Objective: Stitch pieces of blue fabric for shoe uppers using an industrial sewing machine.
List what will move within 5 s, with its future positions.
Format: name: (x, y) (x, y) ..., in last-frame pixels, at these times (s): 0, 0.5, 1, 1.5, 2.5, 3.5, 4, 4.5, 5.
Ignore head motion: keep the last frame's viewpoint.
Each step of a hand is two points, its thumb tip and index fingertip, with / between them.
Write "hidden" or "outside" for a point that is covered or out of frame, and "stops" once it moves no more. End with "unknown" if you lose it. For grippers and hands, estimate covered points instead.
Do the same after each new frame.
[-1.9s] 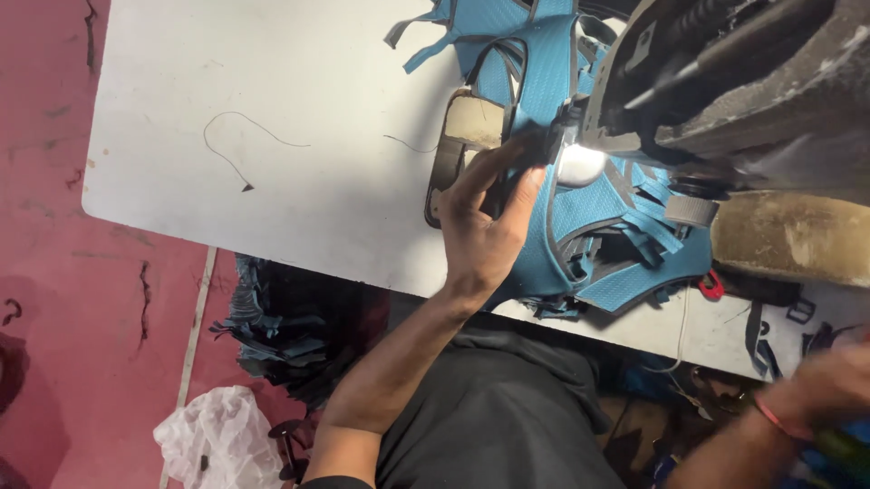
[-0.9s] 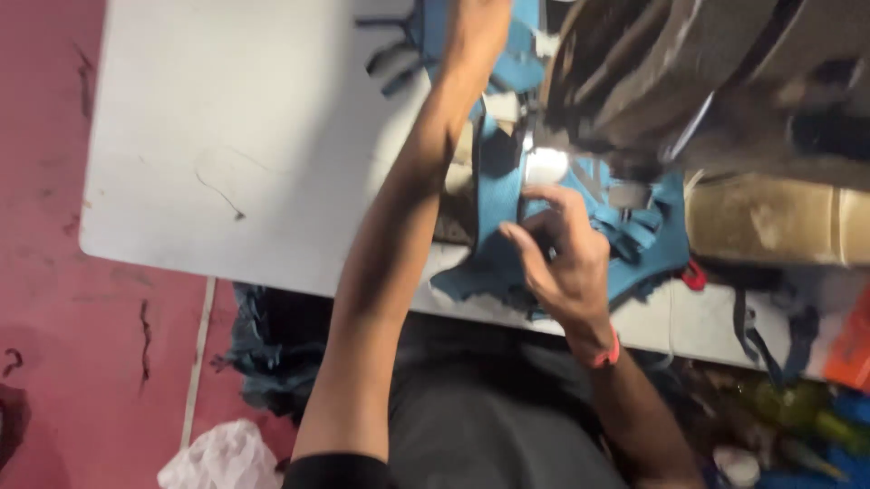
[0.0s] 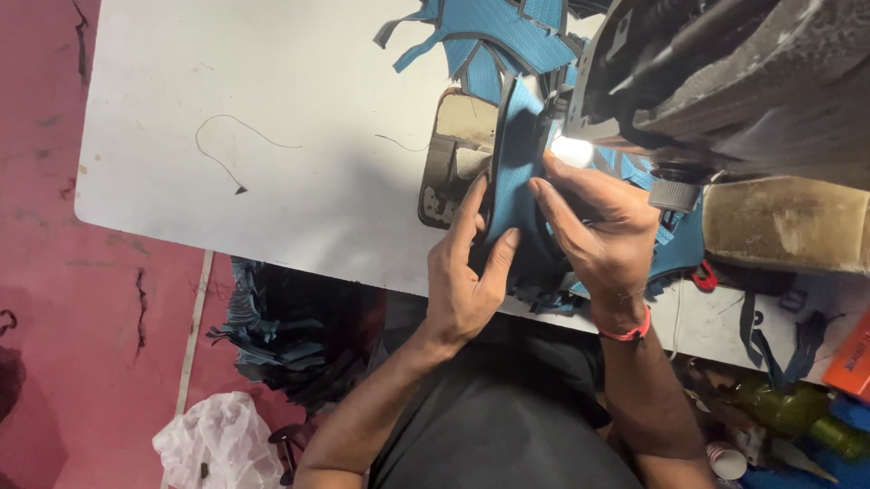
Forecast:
blue fabric shoe upper: (514, 183) (509, 184) (520, 131) (504, 96) (455, 137) (496, 95) (489, 129) (498, 138) (523, 116)
left hand: (514, 234)/(484, 173) (520, 243)/(495, 179) (509, 192)/(505, 158) (516, 146)/(515, 111) (516, 167)/(498, 139) (524, 165)/(524, 128) (526, 175)/(522, 137) (525, 204)/(517, 160) (513, 206)/(506, 162)
right hand: (537, 187)/(549, 157) (534, 184)/(542, 157) (531, 182)/(538, 155) (514, 193)/(521, 161) unknown

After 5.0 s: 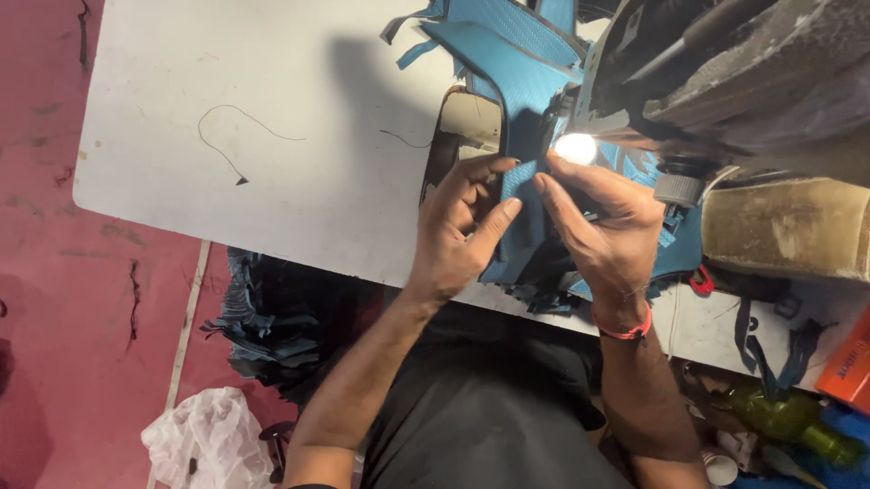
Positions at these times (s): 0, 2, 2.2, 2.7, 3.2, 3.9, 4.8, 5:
blue fabric shoe upper: (525, 115) (563, 54) (563, 247) (505, 228) (517, 199) (523, 154) (524, 126) (530, 101)
left hand: (512, 205)/(507, 161) (560, 67)/(580, 39) (555, 77)/(586, 65) (518, 189)/(522, 148) (511, 203)/(500, 148) (518, 191)/(504, 142) (513, 220)/(506, 189) (513, 219)/(507, 176)
right hand: (542, 181)/(551, 154) (829, 303)/(839, 286) (734, 239)/(743, 221) (543, 202)/(562, 161) (540, 190)/(555, 160) stops

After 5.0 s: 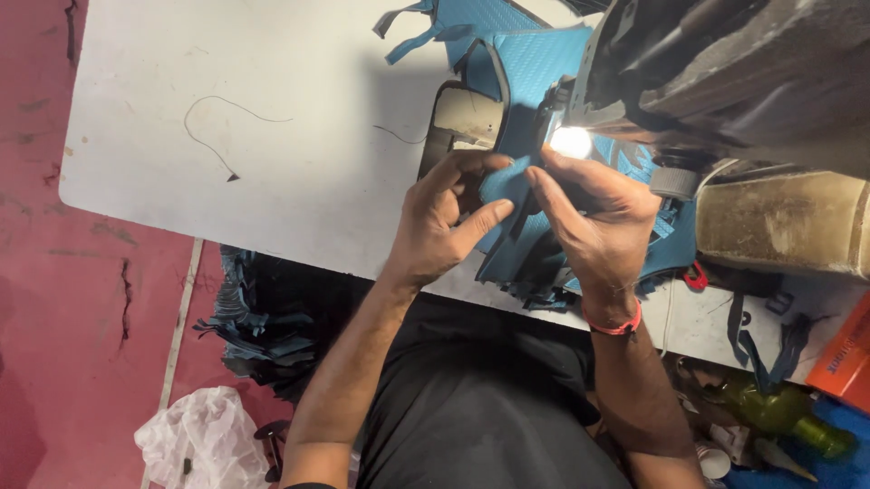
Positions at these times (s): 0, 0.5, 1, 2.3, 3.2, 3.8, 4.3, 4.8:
blue fabric shoe upper: (527, 88) (542, 74) (546, 48) (492, 50) (492, 50) (492, 50) (507, 8) (510, 23)
blue fabric shoe upper: hidden hidden hidden (640, 230) (522, 155) (528, 163) (520, 205) (514, 186)
left hand: (508, 207)/(502, 163) (518, 164)/(515, 116) (537, 124)/(535, 81) (630, 270)/(623, 217) (528, 179)/(523, 134) (526, 166)/(514, 119) outside (520, 215)/(491, 141)
right hand: (537, 172)/(545, 148) (626, 208)/(642, 187) (846, 300)/outside (630, 307)/(662, 281) (735, 247)/(780, 227) (715, 253)/(724, 234) (536, 202)/(563, 170) (540, 190)/(553, 153)

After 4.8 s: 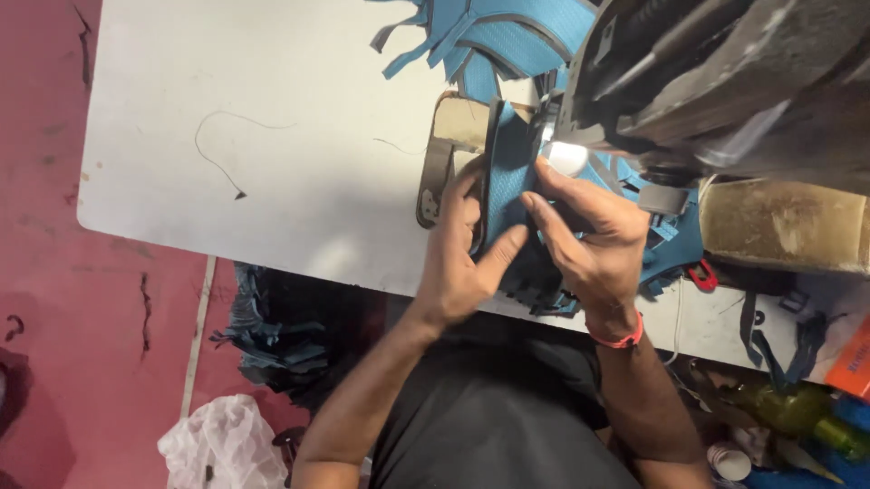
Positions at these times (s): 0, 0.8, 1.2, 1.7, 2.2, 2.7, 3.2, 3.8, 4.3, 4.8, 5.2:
blue fabric shoe upper: (507, 197) (500, 193) (501, 156) (495, 108) (504, 94) (460, 134) (473, 99) (486, 100) (492, 105) (482, 148) (509, 128)
left hand: (514, 225)/(483, 154) (516, 246)/(483, 163) (499, 210)/(494, 179) (500, 160)/(501, 127) (509, 143)/(501, 111) (494, 172)/(480, 157) (504, 165)/(499, 135) (507, 181)/(507, 144) (517, 154)/(512, 127) (511, 189)/(501, 158) (502, 218)/(494, 185)
right hand: (532, 199)/(543, 164) (531, 189)/(536, 162) (525, 189)/(534, 162) (507, 204)/(513, 170) (520, 184)/(522, 164) (639, 197)/(650, 184) (847, 303)/(833, 306) (859, 300)/(857, 306) (563, 215)/(580, 179) (534, 188)/(539, 163) (529, 186)/(536, 162)

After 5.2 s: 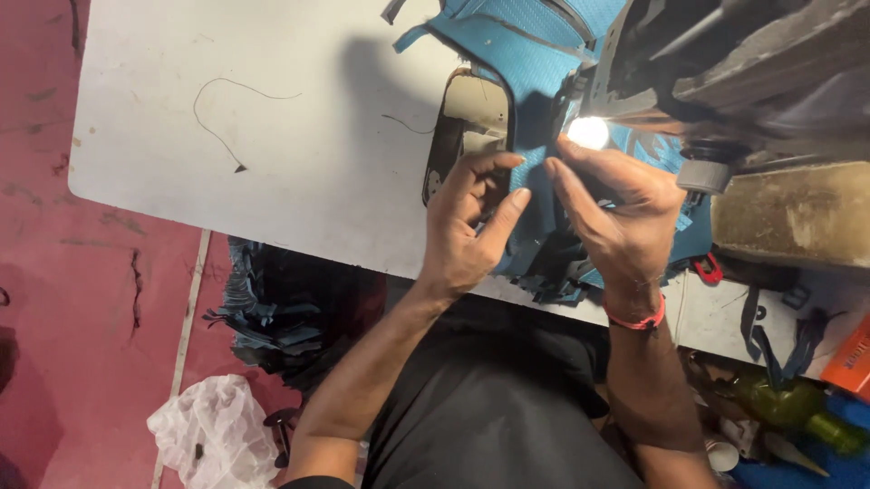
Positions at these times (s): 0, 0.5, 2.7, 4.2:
blue fabric shoe upper: (536, 102) (549, 81) (589, 24) (518, 152)
left hand: (522, 198)/(515, 163) (516, 164)/(516, 119) (566, 54)/(600, 18) (508, 184)/(502, 127)
right hand: (554, 165)/(563, 140) (551, 162)/(561, 138) (869, 275)/outside (538, 173)/(550, 145)

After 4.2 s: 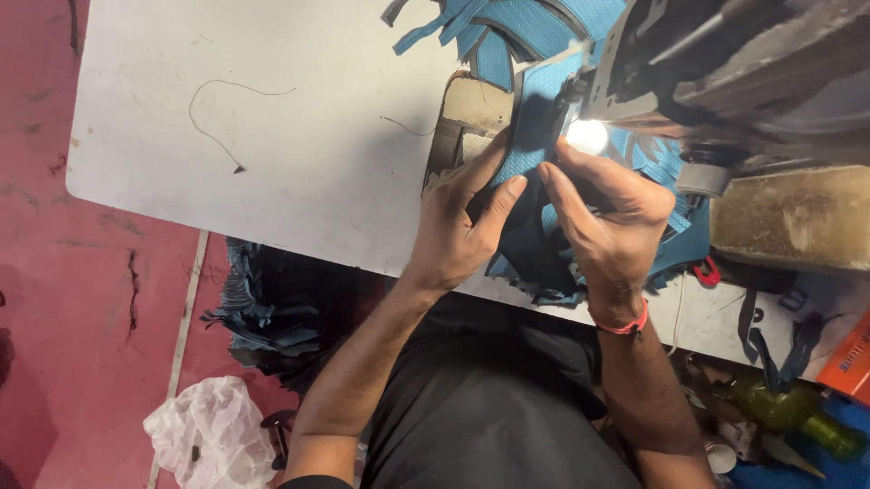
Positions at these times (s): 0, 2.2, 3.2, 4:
blue fabric shoe upper: (530, 149) (559, 56) (536, 51) (536, 51)
blue fabric shoe upper: hidden hidden (735, 211) (671, 238)
left hand: (519, 182)/(513, 124) (544, 114)/(546, 72) (499, 164)/(500, 139) (551, 223)/(576, 210)

